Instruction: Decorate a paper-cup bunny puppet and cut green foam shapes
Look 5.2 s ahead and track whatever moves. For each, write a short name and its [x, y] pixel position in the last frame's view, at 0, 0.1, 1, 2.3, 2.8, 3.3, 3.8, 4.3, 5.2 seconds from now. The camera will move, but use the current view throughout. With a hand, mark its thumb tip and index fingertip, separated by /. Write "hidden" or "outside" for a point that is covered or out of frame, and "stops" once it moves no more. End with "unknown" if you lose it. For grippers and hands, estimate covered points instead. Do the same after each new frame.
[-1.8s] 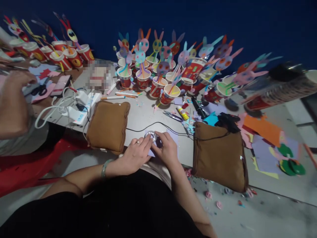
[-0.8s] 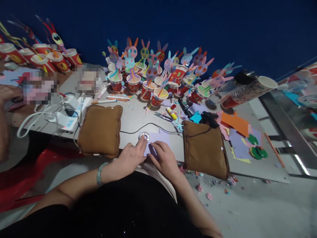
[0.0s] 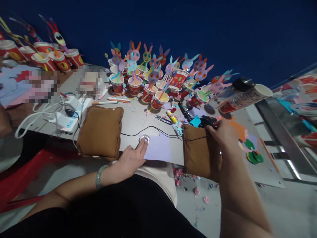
clear pen with black grip: hidden hidden hidden [236, 107] [191, 140] [159, 120] [136, 126] [135, 125] [152, 121]
black glue gun: [208, 122] [208, 122] hidden [215, 127] stops
right hand: [207, 125]/[215, 125] [208, 125]/[214, 123] [189, 109]/[189, 109] [236, 101]/[239, 104] [179, 135]/[177, 134] [148, 128]/[149, 133] [132, 134]/[136, 136] [133, 133]/[137, 134] [146, 129]/[149, 130]

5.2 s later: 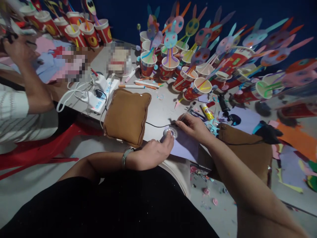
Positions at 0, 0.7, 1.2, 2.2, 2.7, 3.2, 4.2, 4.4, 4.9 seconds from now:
clear pen with black grip: [184, 114] [193, 149] [182, 159] [177, 159] [195, 150] [197, 146] [198, 132] [189, 120] [175, 117]
left hand: [163, 146]/[173, 136] [167, 153]/[173, 135] [168, 156]/[175, 135] [166, 156]/[176, 133] [164, 157]/[173, 138] [164, 157]/[172, 137] [166, 149]/[172, 136] stops
right hand: [176, 122]/[178, 124] [181, 141]/[180, 142] [173, 150]/[172, 147] [171, 150]/[169, 145] [185, 144]/[183, 140] [185, 139]/[183, 136] [183, 129]/[182, 130] [178, 121]/[177, 126] [167, 121]/[168, 125]

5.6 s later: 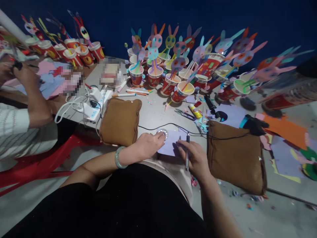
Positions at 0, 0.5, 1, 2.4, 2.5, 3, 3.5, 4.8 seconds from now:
small clear tape roll: [162, 135] [163, 128] [150, 110] stops
clear pen with black grip: [187, 151] [185, 157] [183, 159] [197, 99] [198, 101] [214, 115] [197, 144] [196, 154]
left hand: [164, 143]/[164, 137] [162, 134]/[161, 130] [149, 115]/[149, 111] [168, 159]/[171, 150] [168, 159]/[172, 150] [168, 161]/[173, 150] [169, 159]/[174, 153] [172, 166]/[173, 151]
right hand: [180, 149]/[177, 141] [176, 156]/[177, 147] [175, 157]/[176, 147] [196, 105]/[197, 100] [195, 105]/[197, 100] [199, 112]/[205, 108] [185, 140]/[187, 136] [184, 149]/[184, 143]

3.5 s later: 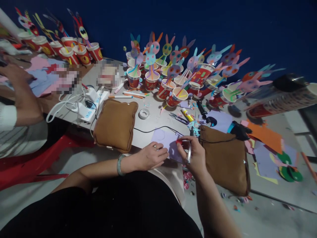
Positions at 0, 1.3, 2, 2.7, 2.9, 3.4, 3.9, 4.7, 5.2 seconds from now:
clear pen with black grip: [190, 147] [188, 157] [176, 143] [177, 141] [176, 141] [176, 142] [176, 142] [229, 127] [173, 117]
small red round cap: [179, 141] [178, 146] [167, 138] [165, 136] [165, 136] [165, 137] [164, 137] [166, 136] [167, 136]
lavender paper sheet: [168, 143] [166, 144] [162, 142] [160, 142] [160, 142] [160, 142] [161, 143] [166, 144] [166, 144]
left hand: [163, 161]/[167, 155] [165, 168]/[167, 153] [162, 164]/[165, 154] [159, 160]/[165, 153] [159, 160]/[165, 154] [159, 160]/[165, 156] [164, 159]/[162, 150] [166, 154]/[164, 147] [166, 154]/[165, 148]
right hand: [178, 143]/[180, 139] [177, 151]/[177, 146] [166, 140]/[167, 135] [166, 138]/[167, 134] [166, 138]/[167, 134] [165, 138]/[167, 134] [165, 138]/[167, 134] [234, 124]/[224, 123] [164, 121]/[171, 129]

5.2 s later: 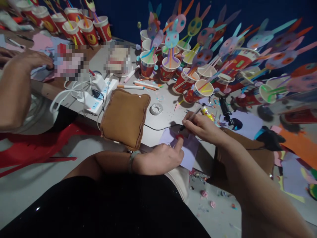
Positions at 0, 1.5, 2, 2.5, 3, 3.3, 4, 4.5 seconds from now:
clear pen with black grip: [192, 117] [194, 120] [205, 134] [201, 151] [197, 158] [196, 161] [185, 164] [195, 167]
left hand: [177, 157]/[176, 149] [176, 157]/[175, 149] [174, 157]/[174, 148] [175, 152]/[179, 143] [173, 151]/[185, 136] stops
right hand: [181, 120]/[188, 130] [182, 124]/[186, 131] [190, 129]/[192, 137] [189, 142]/[190, 146] [187, 147]/[185, 148] [184, 149]/[183, 148] [179, 151]/[177, 143] [182, 150]/[182, 148]

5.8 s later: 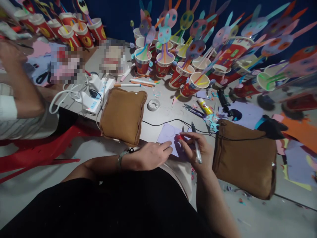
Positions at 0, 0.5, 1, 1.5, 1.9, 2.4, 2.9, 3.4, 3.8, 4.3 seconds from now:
clear pen with black grip: [197, 144] [192, 143] [192, 143] [192, 143] [192, 144] [221, 148] [205, 149] [203, 151] [199, 156] [194, 157]
left hand: [166, 155]/[169, 149] [166, 154]/[169, 149] [167, 155]/[169, 150] [167, 156]/[169, 151] [172, 150]/[175, 144] [170, 150]/[171, 147] [172, 152]/[169, 148] [172, 152]/[169, 148] [171, 152]/[169, 147] [170, 152]/[171, 146]
right hand: [180, 140]/[184, 134] [177, 138]/[180, 133] [177, 138]/[179, 133] [177, 138]/[179, 134] [178, 139]/[180, 133] [214, 140]/[204, 133] [191, 141]/[189, 141] [189, 143]/[187, 142] [186, 147]/[184, 146] [181, 147]/[180, 145]

